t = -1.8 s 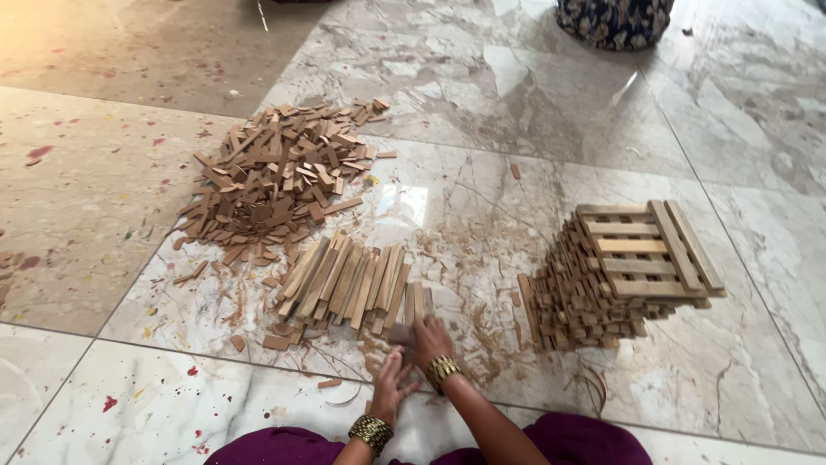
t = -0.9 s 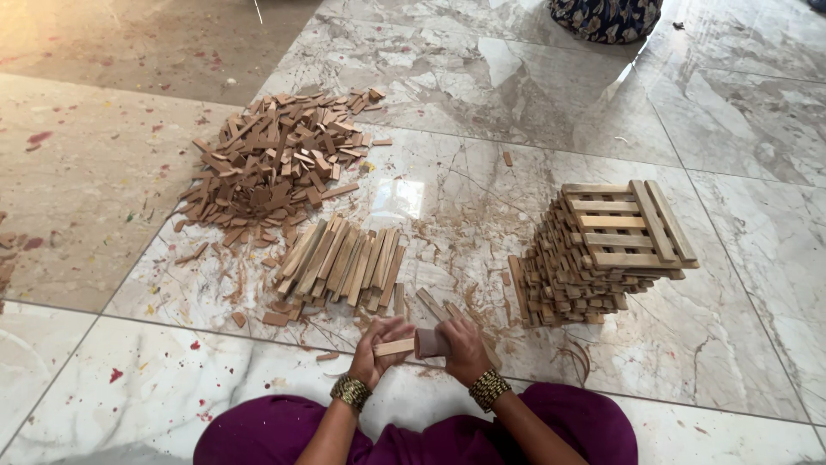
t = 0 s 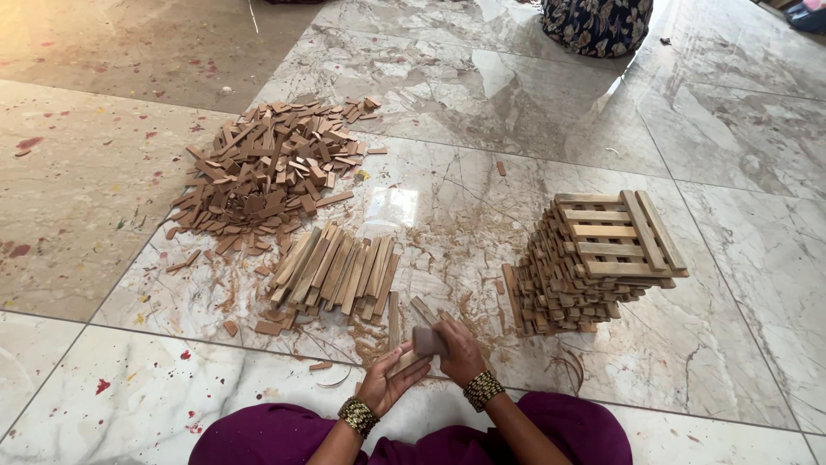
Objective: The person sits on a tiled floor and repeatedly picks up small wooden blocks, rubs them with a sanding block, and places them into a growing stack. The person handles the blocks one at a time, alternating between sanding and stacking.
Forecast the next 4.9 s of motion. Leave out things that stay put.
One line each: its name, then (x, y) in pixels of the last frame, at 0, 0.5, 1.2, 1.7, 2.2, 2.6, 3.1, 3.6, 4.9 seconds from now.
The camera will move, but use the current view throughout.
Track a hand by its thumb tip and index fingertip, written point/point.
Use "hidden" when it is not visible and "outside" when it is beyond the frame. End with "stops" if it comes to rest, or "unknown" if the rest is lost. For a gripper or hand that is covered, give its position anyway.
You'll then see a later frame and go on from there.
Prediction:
brown sanding block: (427, 341) (426, 343) (487, 342) (493, 338) (490, 344) (417, 365) (465, 324) (408, 369) (611, 215)
light wooden stick: (412, 368) (410, 364) (426, 342) (443, 363) (448, 370) (418, 343) (435, 349) (403, 373) (613, 222)
left hand: (397, 350)/(418, 344) (404, 358)/(415, 342) (405, 358)/(414, 345) (416, 367)/(431, 363) (440, 384)/(448, 366) (412, 351)/(418, 338) (402, 358)/(417, 350) (384, 360)/(396, 365) (380, 354)/(392, 360)
right hand: (447, 348)/(436, 327) (423, 362)/(422, 340) (486, 339)/(476, 344) (491, 339)/(475, 338) (504, 335)/(480, 342) (425, 371)/(425, 341) (460, 331)/(464, 319) (428, 384)/(410, 350) (614, 237)/(623, 204)

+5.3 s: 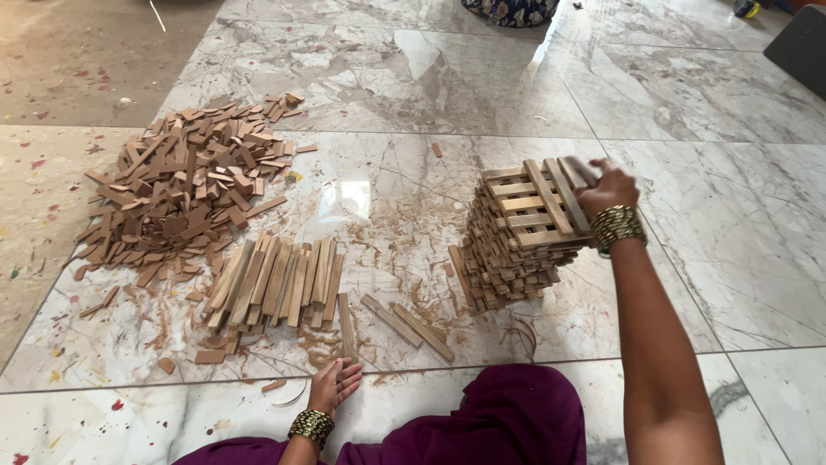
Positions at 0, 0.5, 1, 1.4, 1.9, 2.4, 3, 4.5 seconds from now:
brown sanding block: (582, 172) (562, 189) (559, 171) (421, 339) (394, 360) (400, 372) (373, 338) (409, 315)
light wooden stick: (423, 332) (423, 332) (423, 332) (418, 324) (372, 344) (368, 362) (372, 355) (385, 337)
left hand: (337, 359)/(350, 360) (337, 360)/(348, 361) (341, 357)/(355, 358) (332, 359)/(346, 358) (325, 340)/(347, 339) (355, 358)/(384, 348) (355, 351)/(372, 343) (346, 353)/(366, 343)
right hand: (575, 195)/(594, 166) (568, 206)/(574, 172) (554, 189)/(569, 163) (426, 351)/(424, 334) (415, 358)/(393, 344) (421, 361)/(392, 356) (391, 349)/(376, 328) (411, 331)/(404, 307)

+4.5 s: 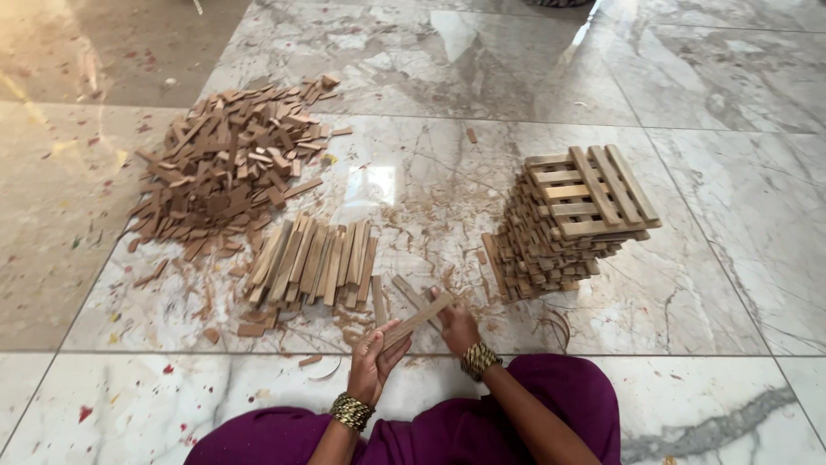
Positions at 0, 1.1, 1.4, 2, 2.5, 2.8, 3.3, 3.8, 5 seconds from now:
brown sanding block: (438, 301) (457, 286) (443, 315) (522, 240) (564, 187) (561, 182) (501, 219) (416, 334) (431, 332)
light wooden stick: (416, 320) (421, 332) (420, 350) (536, 230) (555, 192) (551, 189) (556, 204) stops
light wooden stick: (416, 300) (416, 300) (416, 300) (416, 300) (416, 300) (416, 300) (416, 300) (416, 307) (407, 355)
left hand: (377, 334)/(396, 325) (383, 340)/(397, 342) (382, 342)/(394, 349) (354, 323)/(376, 323) (362, 326)/(380, 327) (365, 327)/(382, 327) (374, 328)/(389, 329) (372, 338)/(384, 339) (382, 350)/(404, 345)
right hand: (439, 316)/(433, 293) (457, 296)/(470, 266) (439, 325)/(436, 310) (517, 232)/(520, 233) (561, 202)/(572, 185) (557, 195)/(567, 182) (500, 220)/(503, 218) (430, 333)/(427, 323) (421, 347)/(426, 327)

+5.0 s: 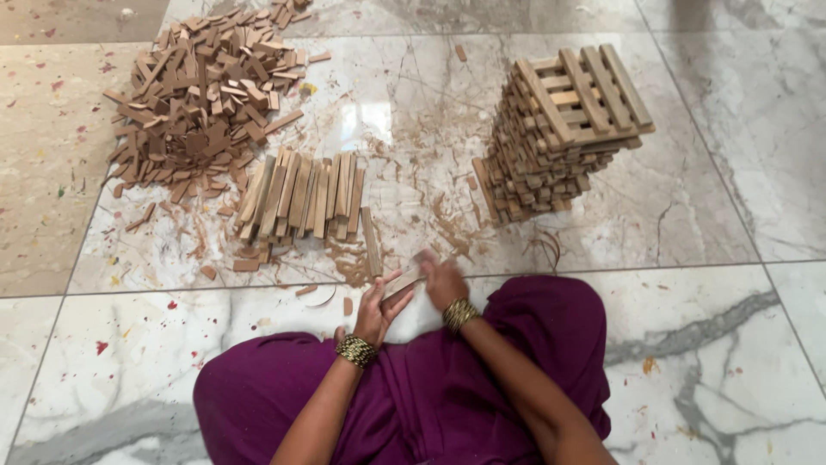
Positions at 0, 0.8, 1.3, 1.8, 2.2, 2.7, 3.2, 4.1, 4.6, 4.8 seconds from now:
brown sanding block: (425, 261) (422, 276) (392, 291) (412, 256) (391, 288) (449, 227) (401, 272) (398, 255) (415, 225) (387, 257)
light wooden stick: (401, 283) (401, 294) (403, 282) (395, 274) (404, 265) (402, 254) (392, 253) (398, 250) (389, 257) (394, 243)
left hand: (377, 280)/(399, 275) (366, 285)/(391, 283) (373, 282)/(392, 283) (366, 278)/(393, 266) (374, 274)/(399, 263) (368, 271)/(390, 254) (375, 281)/(394, 274) (367, 265)/(390, 249) (361, 267)/(383, 249) (357, 262)/(382, 247)
right hand: (415, 275)/(420, 257) (420, 280)/(423, 264) (405, 291)/(409, 273) (412, 274)/(412, 246) (412, 287)/(404, 265) (445, 241)/(450, 217) (413, 278)/(405, 256) (403, 260)/(395, 237) (413, 248)/(408, 222) (404, 255)/(391, 238)

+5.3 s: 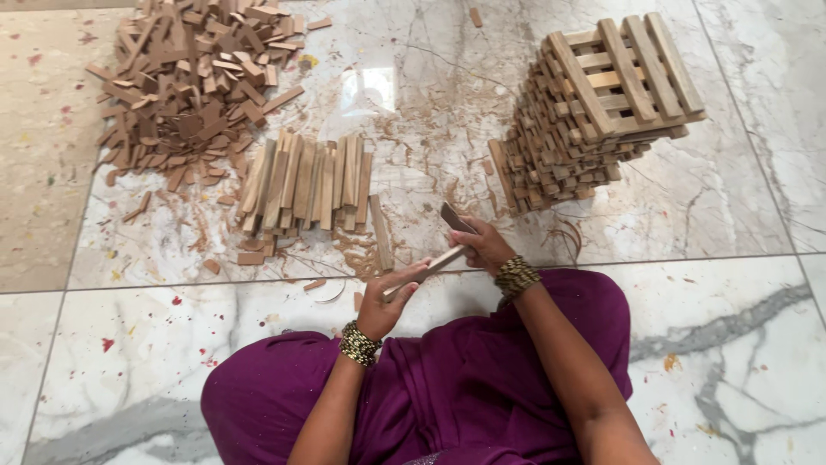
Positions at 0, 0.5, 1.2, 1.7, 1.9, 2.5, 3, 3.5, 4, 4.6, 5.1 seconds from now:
brown sanding block: (456, 220) (465, 264) (624, 79) (605, 67) (605, 69) (588, 77) (581, 79) (578, 79) (456, 224) (453, 252) (455, 252)
light wooden stick: (427, 270) (441, 293) (594, 53) (598, 82) (599, 84) (591, 79) (589, 78) (587, 78) (599, 79) stops
left hand: (417, 285)/(425, 264) (423, 305)/(432, 292) (463, 257)/(464, 213) (372, 269)/(366, 249) (378, 267)/(373, 248) (383, 271)/(379, 251) (388, 273)/(382, 253) (389, 273)/(383, 253) (376, 239)/(371, 221) (347, 221)/(344, 208) (342, 211)/(337, 202)
right hand: (454, 233)/(450, 229) (475, 284)/(450, 252) (606, 112)/(623, 64) (598, 100)/(622, 52) (598, 101)/(620, 58) (585, 107)/(606, 59) (579, 110)/(592, 63) (577, 109)/(589, 61) (472, 228)/(463, 217) (448, 264)/(452, 240) (451, 264)/(454, 240)

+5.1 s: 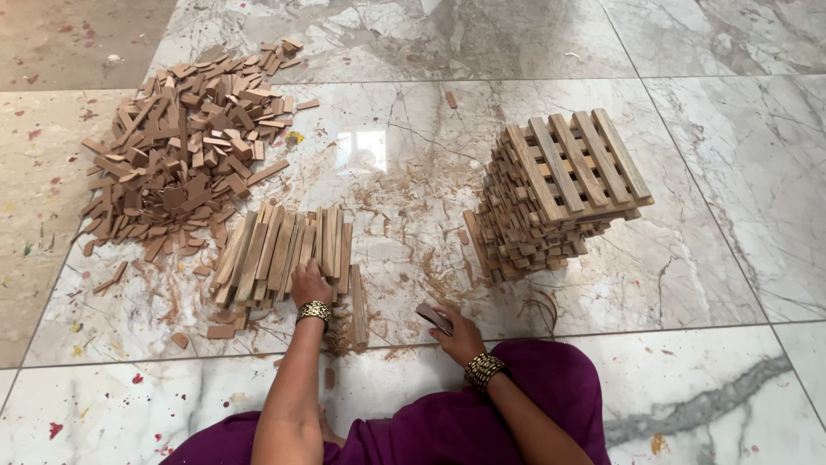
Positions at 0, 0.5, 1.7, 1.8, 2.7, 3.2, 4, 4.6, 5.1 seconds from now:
brown sanding block: (435, 319) (440, 316) (458, 296) (459, 296) (385, 327) (421, 288) (457, 294) (388, 329) (414, 283)
pale wooden stick: (306, 251) (307, 258) (410, 328) (412, 328) (394, 310) (385, 319) (414, 329) (400, 316) (381, 318)
left hand: (323, 276)/(318, 268) (321, 280)/(315, 284) (372, 329)/(379, 332) (374, 330)/(391, 328) (363, 326)/(381, 315) (362, 326)/(379, 311) (387, 338)/(399, 331) (368, 322)/(391, 314) (346, 325)/(371, 308)
right hand: (431, 332)/(434, 306) (435, 329)/(439, 305) (446, 312)/(458, 295) (447, 312)/(457, 293) (393, 327)/(386, 303) (416, 311)/(405, 291) (444, 305)/(443, 307) (392, 341)/(392, 306) (404, 307)/(403, 284)

